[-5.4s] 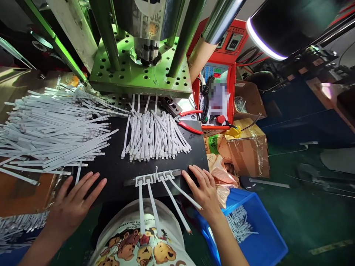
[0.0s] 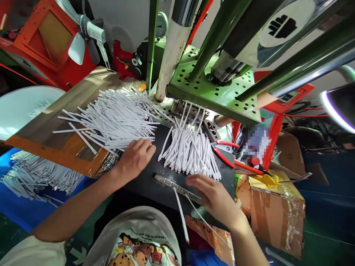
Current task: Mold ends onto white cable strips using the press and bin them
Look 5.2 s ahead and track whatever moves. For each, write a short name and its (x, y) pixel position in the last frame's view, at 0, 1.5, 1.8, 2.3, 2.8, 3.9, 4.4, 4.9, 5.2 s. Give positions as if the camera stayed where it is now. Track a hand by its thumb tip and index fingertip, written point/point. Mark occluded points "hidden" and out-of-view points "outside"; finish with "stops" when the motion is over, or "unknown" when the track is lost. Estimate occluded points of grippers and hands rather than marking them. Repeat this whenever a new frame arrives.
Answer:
metal jig bar: (179, 189) (181, 188) (181, 187) (179, 189) (179, 189) (189, 118) hidden hidden hidden
metal jig bar: hidden (205, 103) (205, 103) (207, 112) (208, 120) (179, 187) stops
white plastic runner: hidden (207, 100) (207, 100) (209, 109) (212, 118) (181, 186) stops
bunch of four white cable strips: (192, 116) (192, 116) (192, 116) (199, 126) (208, 138) (195, 212) stops
white cable strip: (182, 214) (175, 211) (178, 209) (179, 199) (179, 199) (180, 134) hidden hidden hidden
white cable strip: (202, 219) (199, 218) (200, 213) (195, 212) (195, 212) hidden hidden hidden hidden
white cable strip: hidden (172, 209) (175, 207) (176, 196) (176, 196) (174, 133) hidden hidden hidden
white cable strip: hidden (212, 231) (207, 217) (203, 216) (203, 216) hidden hidden hidden hidden
left hand: (151, 152)/(153, 153) (169, 185)/(174, 185) (169, 186)/(174, 187) unknown
right hand: (195, 184)/(183, 186) (197, 202)/(192, 197) (199, 205)/(190, 198) unknown

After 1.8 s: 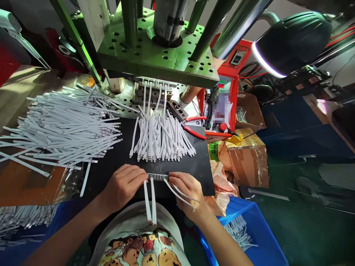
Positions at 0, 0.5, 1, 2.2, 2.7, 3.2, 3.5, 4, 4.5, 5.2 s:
metal jig bar: (158, 177) (156, 179) (156, 179) (150, 105) hidden hidden hidden (156, 86) hidden hidden
metal jig bar: (155, 84) (160, 94) (165, 102) (157, 177) stops
white plastic runner: (156, 81) (161, 90) (167, 99) (159, 175) stops
bunch of four white cable strips: (154, 100) (159, 109) (166, 120) (165, 199) stops
white cable strip: (154, 201) (153, 191) (153, 191) (143, 125) hidden hidden hidden (151, 102) (151, 102) hidden
white cable strip: (177, 195) (173, 195) (173, 195) hidden hidden hidden hidden (161, 103) (161, 103) hidden
white cable strip: (147, 201) (147, 190) (147, 190) (134, 126) hidden hidden hidden (145, 102) (145, 102) hidden
white cable strip: (186, 195) (182, 195) (182, 195) hidden hidden hidden hidden (167, 103) (167, 103) hidden

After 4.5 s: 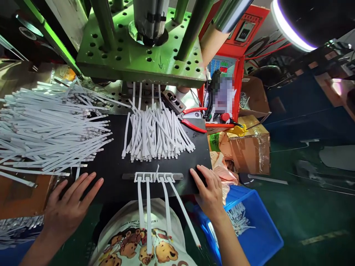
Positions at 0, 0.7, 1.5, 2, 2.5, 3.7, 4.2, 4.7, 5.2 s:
metal jig bar: (153, 177) (151, 177) (152, 180) (152, 180) (152, 180) (152, 180) (153, 180) (153, 179) (148, 182)
white plastic runner: (155, 174) (154, 174) (144, 171) (213, 177) hidden hidden hidden hidden hidden
white cable strip: hidden hidden hidden hidden hidden hidden (117, 222) (154, 211) (151, 205)
white cable strip: hidden hidden hidden hidden hidden hidden (190, 164) (171, 207) (169, 201)
left hand: (87, 192)/(102, 181) (124, 180)/(134, 172) (130, 153)/(146, 148) unknown
right hand: (200, 184)/(191, 169) (176, 181)/(168, 178) (175, 140)/(166, 137) (249, 177)/(243, 166) (206, 185)/(200, 175) (104, 109)/(103, 111) (166, 177)/(161, 178) (165, 185)/(157, 184) (104, 117)/(102, 119)

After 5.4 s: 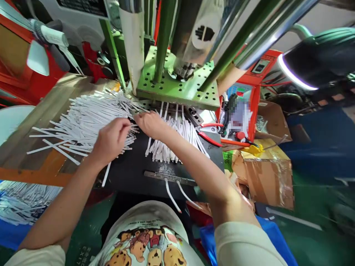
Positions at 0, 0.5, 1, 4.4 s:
white cable strip: hidden (142, 173) (160, 182) hidden
white cable strip: hidden (215, 173) (194, 198) hidden
left hand: (128, 128)/(131, 127) (153, 175)/(159, 173) (159, 178)/(163, 177) (169, 91)/(174, 88)
right hand: (140, 121)/(137, 122) (191, 184)/(188, 183) (187, 186)/(181, 183) (184, 93)/(178, 84)

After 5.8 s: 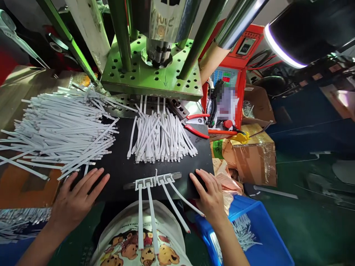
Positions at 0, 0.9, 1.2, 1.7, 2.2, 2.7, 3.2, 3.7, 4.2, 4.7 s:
metal jig bar: (153, 181) (156, 186) (156, 187) (156, 187) (156, 187) (156, 187) (156, 187) (156, 187) (155, 188) (146, 179)
white plastic runner: (155, 178) (156, 134) (151, 162) (206, 183) hidden hidden hidden hidden hidden hidden
white cable strip: hidden hidden hidden hidden hidden hidden hidden (44, 169) (145, 193) (144, 197)
white cable strip: hidden hidden hidden hidden hidden hidden (115, 108) (124, 138) (181, 199) (160, 211)
left hand: (89, 187)/(108, 177) (125, 182)/(136, 178) (125, 157)/(133, 148) (122, 153)/(127, 153) (110, 194)/(119, 181) (149, 159)/(139, 173) (105, 112)/(106, 115) (84, 163)/(83, 159) (146, 189)/(150, 188) (141, 185)/(144, 183)
right hand: (200, 190)/(190, 173) (158, 127)/(149, 129) (168, 140)/(158, 139) (228, 170)/(220, 163) (233, 187)/(233, 177) (176, 156)/(180, 166) (129, 124)/(130, 125) (151, 151)/(147, 150) (161, 191)/(160, 191) (157, 184)/(153, 190)

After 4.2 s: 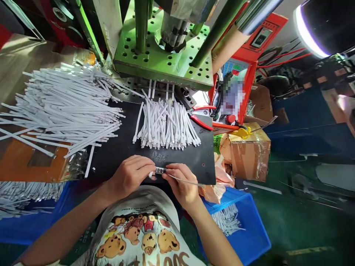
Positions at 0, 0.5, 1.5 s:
metal jig bar: (160, 171) (151, 162) (149, 163)
white cable strip: (151, 174) (150, 178) (144, 172)
white cable strip: (186, 181) (165, 191) (162, 188)
left hand: (151, 172)/(156, 171) (146, 168)/(150, 166) (103, 141)/(103, 128)
right hand: (166, 175)/(165, 174) (162, 168)/(158, 173) (164, 148)/(161, 150)

